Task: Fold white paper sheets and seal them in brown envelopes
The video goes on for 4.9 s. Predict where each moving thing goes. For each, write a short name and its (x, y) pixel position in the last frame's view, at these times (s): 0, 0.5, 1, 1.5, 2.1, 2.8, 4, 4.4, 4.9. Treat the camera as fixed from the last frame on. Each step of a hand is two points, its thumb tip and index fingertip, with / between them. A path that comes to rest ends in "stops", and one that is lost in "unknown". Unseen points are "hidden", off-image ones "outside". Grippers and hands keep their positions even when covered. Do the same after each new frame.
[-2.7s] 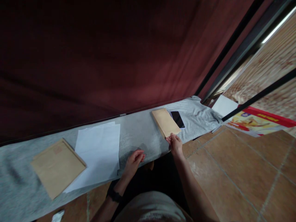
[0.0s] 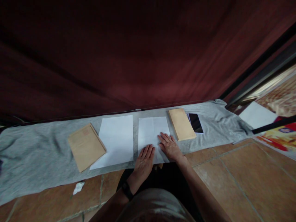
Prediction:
white paper sheet: (154, 139) (155, 139) (155, 142) (154, 139) (153, 136) (153, 134) stops
left hand: (150, 160)/(156, 149) (137, 162)/(146, 155) (135, 159)/(144, 154) (139, 157)/(143, 155) (141, 141)/(139, 147) (140, 137)/(138, 139) (140, 131)/(138, 133) stops
right hand: (160, 145)/(157, 137) (178, 155)/(167, 148) (175, 156)/(166, 151) (170, 153)/(167, 151) (168, 140)/(169, 141) (167, 137)/(169, 137) (166, 129)/(168, 129) (166, 129)/(168, 129) (166, 129)/(169, 123)

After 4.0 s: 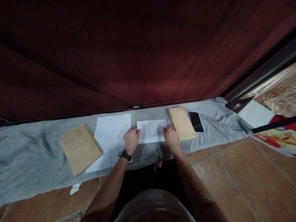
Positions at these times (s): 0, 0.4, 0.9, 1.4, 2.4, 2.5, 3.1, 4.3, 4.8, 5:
left hand: (139, 130)/(136, 133) (139, 130)/(136, 132) (139, 130)/(136, 132) (139, 130)/(135, 132) (153, 131)/(151, 124) (156, 132)/(154, 124) (152, 132)/(148, 124) (148, 133)/(143, 124) (160, 141)/(157, 132) (157, 144)/(153, 133)
right hand: (165, 128)/(167, 128) (165, 128)/(167, 128) (166, 128)/(168, 122) (149, 133)/(151, 125) (151, 134)/(152, 125) (152, 135)/(152, 126) (153, 133)/(153, 125) (149, 144)/(150, 135) (156, 146)/(154, 135) (155, 145)/(154, 135)

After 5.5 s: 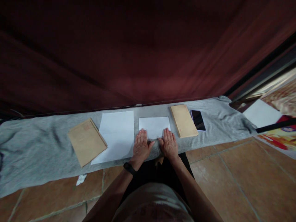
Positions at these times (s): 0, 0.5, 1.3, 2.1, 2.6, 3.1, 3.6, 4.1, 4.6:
left hand: (153, 142)/(146, 131) (150, 139)/(145, 129) (152, 135)/(150, 126) (154, 132)/(153, 124) (151, 129)/(149, 121) (153, 129)/(153, 121) (153, 127)/(152, 120) (151, 127)/(146, 120) (147, 128)/(143, 121)
right hand: (160, 139)/(164, 130) (164, 139)/(168, 131) (158, 134)/(161, 126) (158, 131)/(158, 124) (157, 127)/(159, 121) (155, 126)/(155, 120) (155, 125)/(157, 119) (159, 125)/(163, 119) (160, 126)/(165, 119)

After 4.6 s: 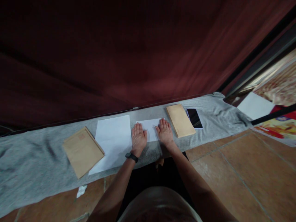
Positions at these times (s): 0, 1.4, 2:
left hand: (144, 131)/(140, 125) (150, 140)/(148, 130) (146, 139)/(141, 130)
right hand: (157, 128)/(161, 120) (154, 134)/(157, 126) (160, 133)/(165, 125)

